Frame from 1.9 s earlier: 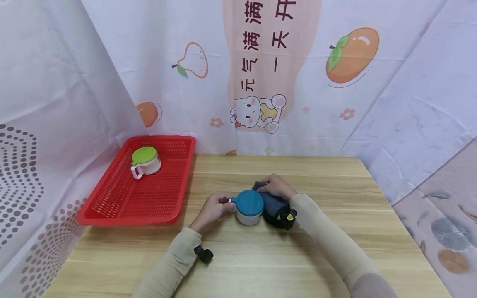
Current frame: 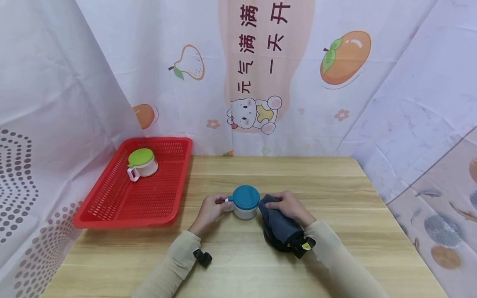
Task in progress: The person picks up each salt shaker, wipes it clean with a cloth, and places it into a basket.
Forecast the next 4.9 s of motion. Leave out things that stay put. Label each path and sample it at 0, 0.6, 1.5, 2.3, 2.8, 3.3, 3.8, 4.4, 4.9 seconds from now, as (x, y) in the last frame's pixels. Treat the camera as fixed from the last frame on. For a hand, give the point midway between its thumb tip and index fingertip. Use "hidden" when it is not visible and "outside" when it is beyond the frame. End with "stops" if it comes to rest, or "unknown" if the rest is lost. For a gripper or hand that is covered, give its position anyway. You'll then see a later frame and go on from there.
dark gray cloth: (279, 223) (277, 217) (270, 214) (272, 230) (280, 221) (283, 213) (281, 207) (281, 206) (283, 202)
right hand: (264, 204) (268, 198) (262, 194) (266, 212) (269, 199) (272, 192) (266, 185) (249, 193) (248, 197)

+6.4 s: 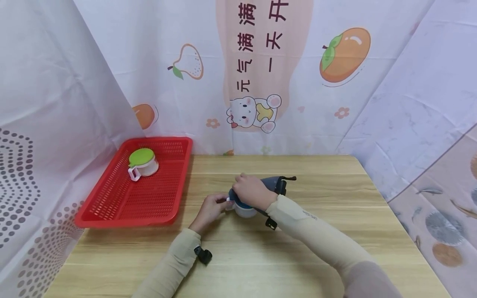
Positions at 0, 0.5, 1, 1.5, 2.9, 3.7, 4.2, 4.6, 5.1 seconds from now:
dark gray cloth: (268, 187) (269, 182) (276, 184) (280, 193) (283, 205) (280, 200) (272, 194) (269, 187) (271, 187)
right hand: (235, 192) (238, 186) (246, 185) (252, 189) (253, 196) (243, 200) (238, 199) (237, 192) (241, 185)

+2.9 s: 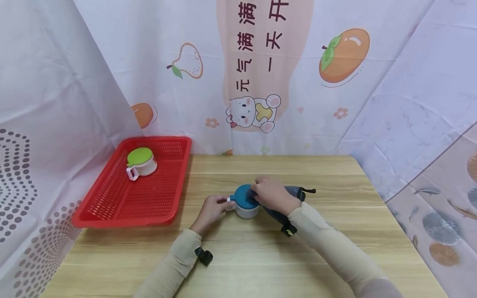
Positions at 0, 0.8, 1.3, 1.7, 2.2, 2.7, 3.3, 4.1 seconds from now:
dark gray cloth: (282, 204) (279, 200) (271, 194) (268, 187) (270, 187) (271, 197) (275, 200) (281, 205)
right hand: (252, 196) (242, 200) (238, 199) (236, 191) (240, 185) (248, 186) (253, 189) (255, 196)

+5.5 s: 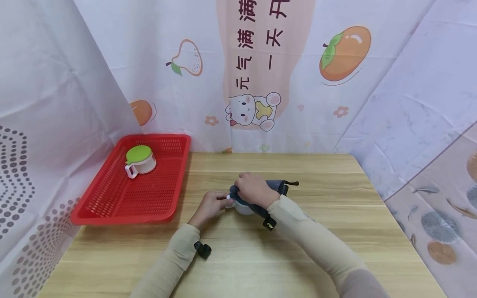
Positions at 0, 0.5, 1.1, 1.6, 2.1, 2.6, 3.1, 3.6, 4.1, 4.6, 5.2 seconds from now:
dark gray cloth: (268, 188) (269, 186) (269, 201) (269, 205) (274, 209) (272, 213) (275, 211) (279, 213) (282, 214) (287, 215) (288, 216)
right hand: (236, 191) (238, 185) (245, 187) (251, 185) (253, 191) (254, 194) (259, 192) (263, 193) (266, 193) (271, 194) (272, 195)

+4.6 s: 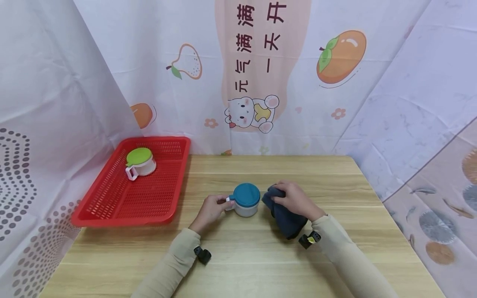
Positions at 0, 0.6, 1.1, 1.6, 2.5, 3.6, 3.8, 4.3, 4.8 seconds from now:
white salt shaker with blue lid: (246, 199) (246, 200) (246, 200) (245, 198) (245, 198) (241, 192) (240, 191) (236, 188) (231, 183)
dark gray cloth: (285, 216) (287, 216) (289, 217) (291, 217) (293, 215) (296, 214) (297, 214) (300, 214) (303, 214)
left hand: (232, 202) (232, 203) (232, 203) (231, 202) (229, 204) (226, 197) (224, 197) (219, 193) (213, 185)
right hand: (270, 195) (271, 196) (273, 197) (275, 197) (277, 195) (282, 194) (282, 194) (284, 193) (288, 193)

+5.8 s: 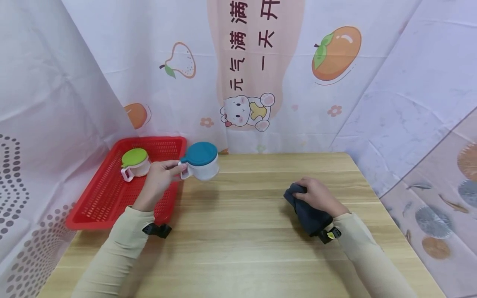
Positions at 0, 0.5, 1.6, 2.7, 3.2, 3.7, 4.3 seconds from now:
white salt shaker with blue lid: (202, 161) (187, 151) (158, 142) (156, 148) (157, 151) (159, 154) (163, 157)
dark gray cloth: (309, 213) (313, 212) (320, 212) (321, 212) (323, 210) (323, 212) (323, 215)
left hand: (183, 164) (168, 154) (138, 147) (139, 152) (141, 155) (144, 159) (148, 164)
right hand: (294, 192) (298, 191) (305, 191) (307, 192) (310, 189) (309, 193) (308, 195)

